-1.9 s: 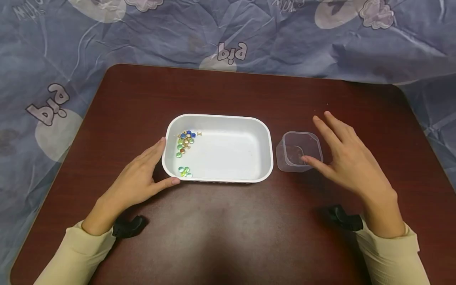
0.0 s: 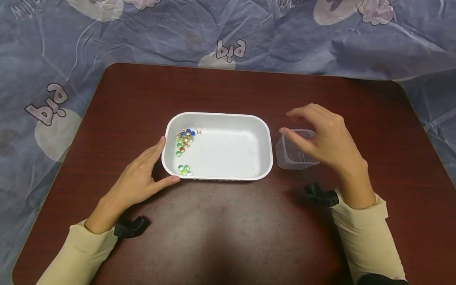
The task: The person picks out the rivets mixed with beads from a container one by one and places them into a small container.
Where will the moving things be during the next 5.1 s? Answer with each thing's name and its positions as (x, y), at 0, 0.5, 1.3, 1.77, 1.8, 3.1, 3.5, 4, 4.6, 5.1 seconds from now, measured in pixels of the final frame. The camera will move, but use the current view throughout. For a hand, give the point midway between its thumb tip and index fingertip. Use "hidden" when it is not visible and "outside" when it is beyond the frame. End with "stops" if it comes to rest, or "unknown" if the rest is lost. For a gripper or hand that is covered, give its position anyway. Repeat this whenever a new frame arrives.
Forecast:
right hand: (291, 123) (279, 122) (259, 124) (254, 124) (253, 123) (232, 117) (227, 115) (216, 113) (201, 110) (190, 112)

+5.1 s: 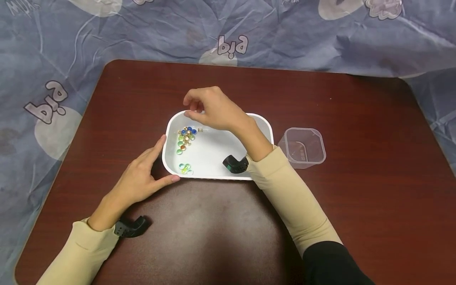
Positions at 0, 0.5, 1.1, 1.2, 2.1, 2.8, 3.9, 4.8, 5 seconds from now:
right hand: (190, 111) (190, 129) (194, 140) (194, 140) (194, 145) (195, 145) (195, 142) (195, 134) (194, 130)

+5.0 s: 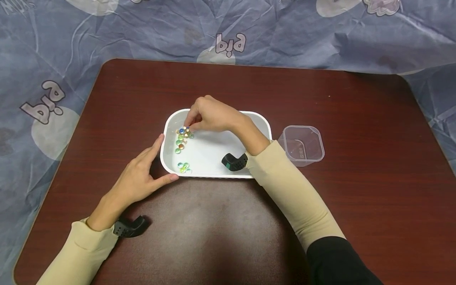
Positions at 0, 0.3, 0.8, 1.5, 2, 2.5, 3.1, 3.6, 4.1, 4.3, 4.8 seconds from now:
small gold rivet: (187, 130) (189, 125) (200, 119) (220, 118) (238, 113) (256, 112) (282, 107) (304, 105) (315, 113) (315, 123) (299, 152)
right hand: (193, 129) (193, 125) (206, 122) (227, 120) (243, 115) (262, 113) (288, 106) (311, 104) (323, 109) stops

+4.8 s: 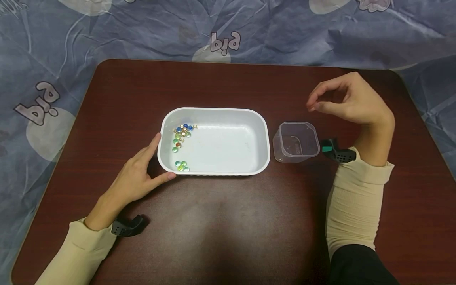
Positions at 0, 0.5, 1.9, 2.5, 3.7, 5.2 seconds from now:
right hand: (318, 106) (314, 106) (279, 103) (261, 107) (225, 112) (183, 108)

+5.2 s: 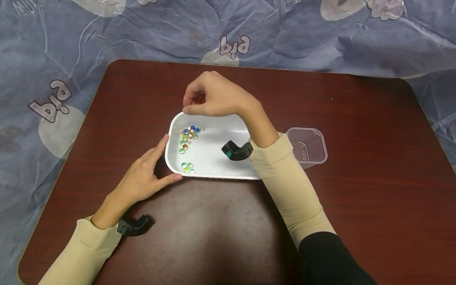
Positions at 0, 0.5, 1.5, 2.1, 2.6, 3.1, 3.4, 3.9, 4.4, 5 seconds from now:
right hand: (192, 111) (194, 119) (191, 139) (192, 141) (195, 140) (199, 141) (198, 145) (198, 142) (196, 140) (194, 135)

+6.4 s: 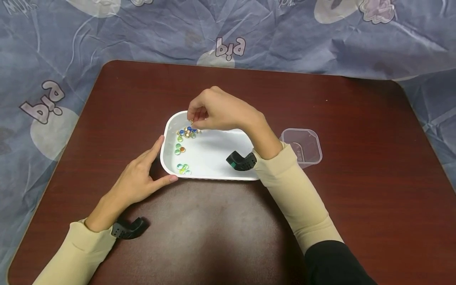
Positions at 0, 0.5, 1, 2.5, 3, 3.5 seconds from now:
small gold rivet: (192, 122) (213, 123) (227, 117) (279, 105) (293, 107) (308, 107)
right hand: (199, 124) (220, 124) (233, 119) (285, 109) (299, 112) (313, 112)

